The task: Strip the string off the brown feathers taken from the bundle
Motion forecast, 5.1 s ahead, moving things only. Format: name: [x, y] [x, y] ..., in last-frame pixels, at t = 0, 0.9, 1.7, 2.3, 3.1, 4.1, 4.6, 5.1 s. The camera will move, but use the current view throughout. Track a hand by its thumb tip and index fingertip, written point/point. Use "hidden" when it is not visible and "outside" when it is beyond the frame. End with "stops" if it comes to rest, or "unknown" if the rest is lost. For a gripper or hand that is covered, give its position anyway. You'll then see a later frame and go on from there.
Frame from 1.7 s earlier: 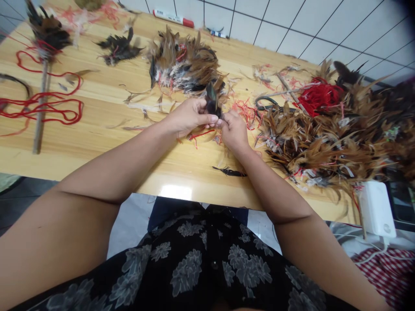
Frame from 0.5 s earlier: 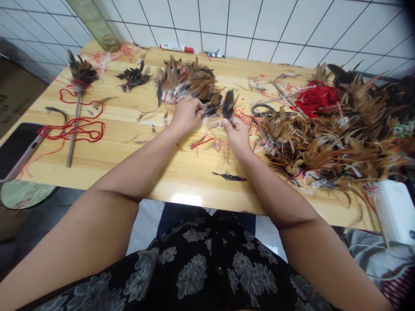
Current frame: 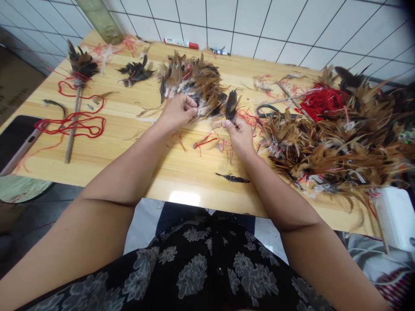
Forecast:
small bunch of brown and black feathers: [231, 107] [233, 107] [232, 107] [230, 106] [224, 107] [224, 108] stops
left hand: [196, 113]/[193, 108] [198, 109]/[189, 108] [210, 115]/[207, 115] [217, 119]/[213, 120] [220, 126]/[215, 126] [219, 131]/[217, 122] unknown

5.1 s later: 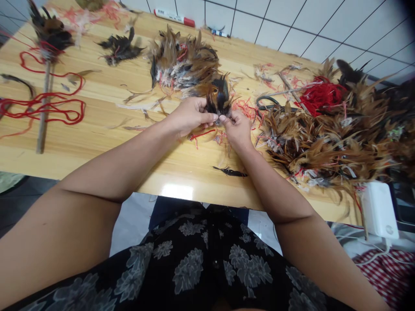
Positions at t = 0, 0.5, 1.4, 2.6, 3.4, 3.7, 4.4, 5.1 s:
small bunch of brown and black feathers: [219, 98] [217, 98] [217, 99] [229, 95] [230, 96] [226, 96] [225, 95] [222, 99]
left hand: [218, 121]/[215, 116] [218, 122]/[214, 116] [227, 121]/[216, 115] [189, 96]/[185, 89] [204, 92]/[193, 93] [220, 118]/[208, 114] [224, 115]/[209, 114] [216, 120]/[209, 113]
right hand: [212, 111]/[224, 123] [212, 117]/[222, 126] [211, 119]/[214, 126] [220, 110]/[224, 119] [219, 107]/[222, 118] [214, 109]/[221, 121] [215, 106]/[218, 118] [210, 116]/[224, 125]

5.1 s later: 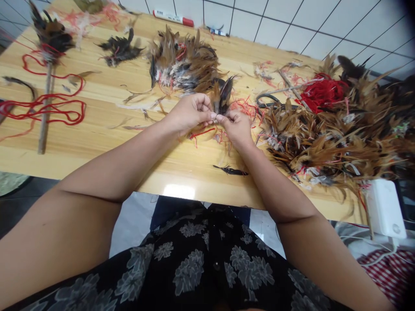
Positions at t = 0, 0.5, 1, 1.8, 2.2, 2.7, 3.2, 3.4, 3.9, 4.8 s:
small bunch of brown and black feathers: [221, 98] [224, 100] [237, 93] [233, 94] [233, 94] [231, 94] [231, 95] [228, 96] [226, 98] [232, 95]
left hand: [216, 119]/[209, 112] [214, 121]/[212, 117] [200, 103]/[200, 100] [197, 100]/[196, 99] [191, 103]/[193, 97] [204, 109]/[196, 106] [200, 102]/[199, 99] [213, 109]/[206, 105] [218, 117]/[212, 112] [198, 105]/[195, 101]
right hand: [210, 115]/[224, 124] [212, 119]/[221, 126] [219, 101]/[222, 115] [219, 108]/[223, 116] [219, 107]/[223, 116] [216, 106]/[222, 117] [217, 108]/[221, 117] [215, 111]/[225, 121] [207, 112]/[221, 124] [216, 105]/[220, 114]

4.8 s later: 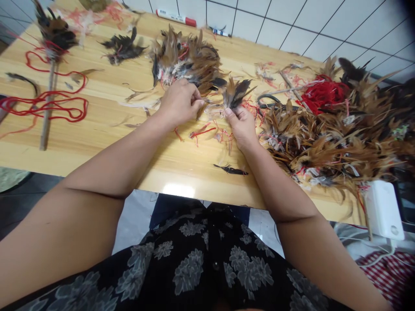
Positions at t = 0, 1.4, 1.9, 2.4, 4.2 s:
small bunch of brown and black feathers: [233, 95] [226, 98] [221, 98] [217, 99] [234, 88]
left hand: [199, 104]/[197, 101] [225, 119]/[208, 113] [226, 121]/[209, 116] [226, 125]/[214, 118] [195, 110]/[193, 110]

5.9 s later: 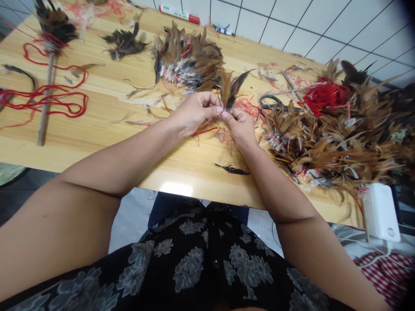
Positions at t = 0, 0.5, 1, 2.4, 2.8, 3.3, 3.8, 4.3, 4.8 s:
small bunch of brown and black feathers: [228, 92] [239, 88] [232, 92] [220, 94] [211, 88] [217, 88] [216, 88] [216, 87] [227, 91]
left hand: [226, 112]/[215, 109] [222, 107]/[220, 103] [219, 116]/[221, 114] [226, 116]/[218, 113] [225, 102]/[209, 106] [231, 109]/[212, 112] [229, 107]/[213, 110] [223, 110]/[214, 111] [228, 116]/[225, 113]
right hand: [212, 107]/[222, 120] [221, 99]/[228, 115] [220, 110]/[224, 118] [211, 118]/[219, 127] [213, 113]/[215, 119] [209, 111]/[217, 123] [209, 111]/[218, 119] [218, 104]/[220, 115] [219, 116]/[224, 125]

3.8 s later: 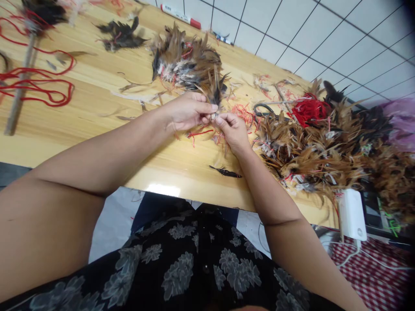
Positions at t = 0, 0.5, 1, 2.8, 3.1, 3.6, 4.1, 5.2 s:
small bunch of brown and black feathers: [215, 92] [215, 91] [225, 96] [218, 94] [221, 99] [233, 92] [237, 91] [238, 91]
left hand: [227, 111]/[211, 113] [219, 114]/[211, 113] [223, 120]/[221, 116] [220, 121]/[218, 114] [223, 124]/[221, 117] [179, 94]/[180, 91] [190, 100]/[191, 98] [216, 124]/[217, 127]
right hand: [206, 113]/[213, 122] [216, 108]/[216, 118] [216, 119]/[219, 128] [213, 118]/[219, 127] [210, 120]/[218, 129] [222, 107]/[225, 122] [228, 102]/[228, 118] [229, 100]/[225, 116]

